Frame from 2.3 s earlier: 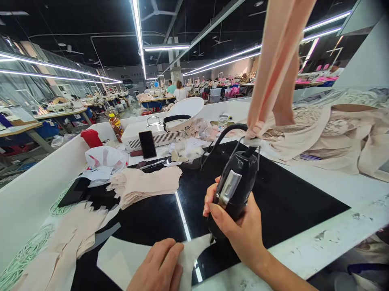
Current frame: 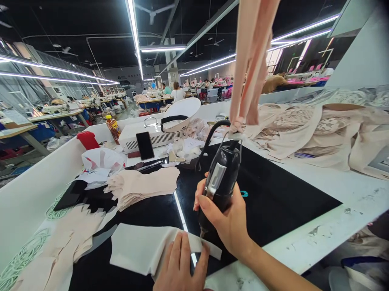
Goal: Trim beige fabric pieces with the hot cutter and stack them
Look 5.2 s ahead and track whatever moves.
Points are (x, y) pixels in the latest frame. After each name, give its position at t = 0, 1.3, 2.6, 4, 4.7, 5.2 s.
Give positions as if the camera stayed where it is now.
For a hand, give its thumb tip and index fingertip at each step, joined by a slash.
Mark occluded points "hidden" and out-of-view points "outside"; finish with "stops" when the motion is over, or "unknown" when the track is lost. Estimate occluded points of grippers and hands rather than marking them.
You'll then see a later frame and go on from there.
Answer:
black hot cutter: (221, 181) (217, 193) (211, 187) (205, 181) (217, 189) (209, 182)
left hand: outside/(203, 244) (196, 272)/(203, 259) (192, 279)/(199, 254) outside/(195, 250) (175, 261)/(183, 261) (182, 261)/(191, 254)
right hand: (196, 192)/(208, 184) (187, 203)/(203, 196) (184, 199)/(198, 190) (181, 191)/(193, 182) (190, 207)/(207, 200) (182, 199)/(197, 191)

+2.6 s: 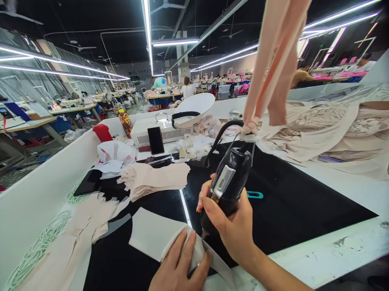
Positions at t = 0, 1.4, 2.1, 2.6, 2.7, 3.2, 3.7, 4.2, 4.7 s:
black hot cutter: (229, 184) (222, 178) (237, 187) (227, 179) (223, 179) (218, 180) (221, 181) (232, 190) (231, 192)
beige fabric piece: (171, 242) (171, 241) (171, 237) (170, 235) (170, 235) (168, 235) (168, 234) (171, 240) (177, 242)
left hand: (201, 272)/(208, 249) (208, 288)/(204, 246) (186, 254)/(192, 254) (192, 254)/(200, 249) (194, 256)/(200, 248) (191, 260)/(198, 249) (187, 256)/(196, 248) (155, 244)/(175, 240) (166, 245)/(174, 247)
right hand: (199, 194)/(213, 186) (196, 186)/(209, 178) (207, 203)/(224, 198) (198, 194)/(214, 187) (194, 193)/(210, 188) (190, 194)/(206, 187) (192, 194)/(207, 186) (205, 202)/(212, 189) (205, 205)/(213, 186)

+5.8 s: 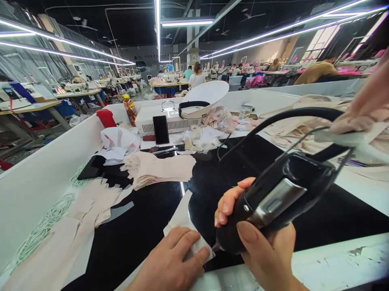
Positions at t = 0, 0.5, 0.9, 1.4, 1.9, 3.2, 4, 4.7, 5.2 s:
black hot cutter: (275, 202) (271, 199) (267, 191) (258, 195) (265, 203) (249, 189) (261, 199) (268, 201) (272, 200)
beige fabric piece: (185, 230) (191, 236) (191, 235) (191, 240) (198, 248) (201, 251) (201, 262) (203, 259) (204, 257)
left hand: (201, 257)/(208, 249) (208, 269)/(213, 255) (208, 271)/(212, 256) (215, 288)/(214, 258) (203, 265)/(205, 251) (209, 275)/(205, 254) (191, 236)/(200, 239) (192, 247)/(200, 239) outside/(206, 250)
right hand: (238, 216)/(241, 192) (233, 210)/(241, 189) (231, 202)/(236, 184) (217, 201)/(230, 189) (226, 212)/(234, 194) (211, 200)/(226, 190) (213, 209)/(235, 193) (228, 210)/(235, 202) (229, 214)/(238, 187)

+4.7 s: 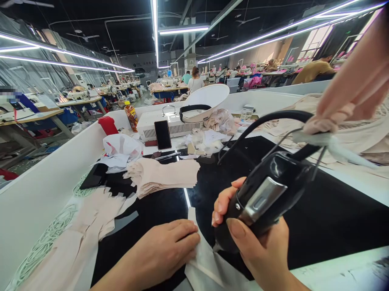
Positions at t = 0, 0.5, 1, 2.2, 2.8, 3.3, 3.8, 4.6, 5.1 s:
black hot cutter: (264, 200) (254, 196) (243, 190) (221, 182) (222, 183) (226, 180) (223, 171) (222, 170) (230, 167)
beige fabric piece: (207, 263) (208, 261) (211, 258) (208, 257) (206, 254) (206, 253) (203, 255) stops
left hand: (195, 251)/(203, 242) outside/(210, 254) outside/(212, 254) outside/(214, 254) (205, 261)/(202, 239) (194, 258)/(197, 234) (192, 259)/(196, 235) (192, 257)/(194, 233) (187, 248)/(194, 231)
right hand: (227, 211)/(234, 203) (228, 215)/(236, 188) (231, 200)/(236, 181) (209, 186)/(220, 172) (206, 189)/(217, 175) (200, 188)/(213, 177) (194, 182)/(208, 177) (193, 179)/(207, 176) (198, 178)/(213, 172)

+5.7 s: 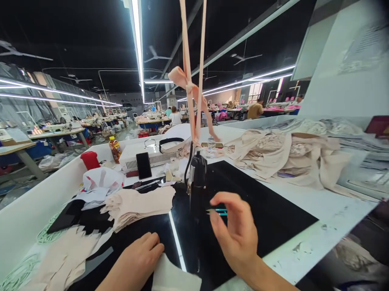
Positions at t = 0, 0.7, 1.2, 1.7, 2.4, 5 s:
beige fabric piece: (174, 277) (144, 269) (140, 265) (143, 203) stops
right hand: (212, 210)/(214, 204) (151, 277)/(150, 275) (130, 252)/(138, 255) (160, 191)/(161, 187) (161, 206)/(156, 204) (161, 259)/(168, 252)

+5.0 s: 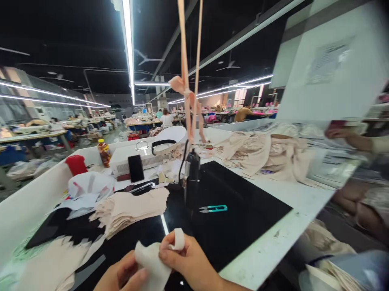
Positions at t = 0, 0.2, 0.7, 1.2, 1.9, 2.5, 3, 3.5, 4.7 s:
black hot cutter: (192, 178) (192, 178) (192, 178) (192, 178) (192, 178) (192, 178) (192, 178) (192, 179) (170, 187)
beige fabric piece: (154, 263) (159, 248) (160, 261) (163, 276) (158, 288) (162, 283) (184, 283) (183, 279) (175, 281)
right hand: (159, 258)/(165, 252) (162, 272)/(168, 257) (191, 237)/(193, 229) outside outside outside/(182, 278) (200, 266)/(198, 262) (183, 191)/(192, 175) (161, 202)/(171, 193)

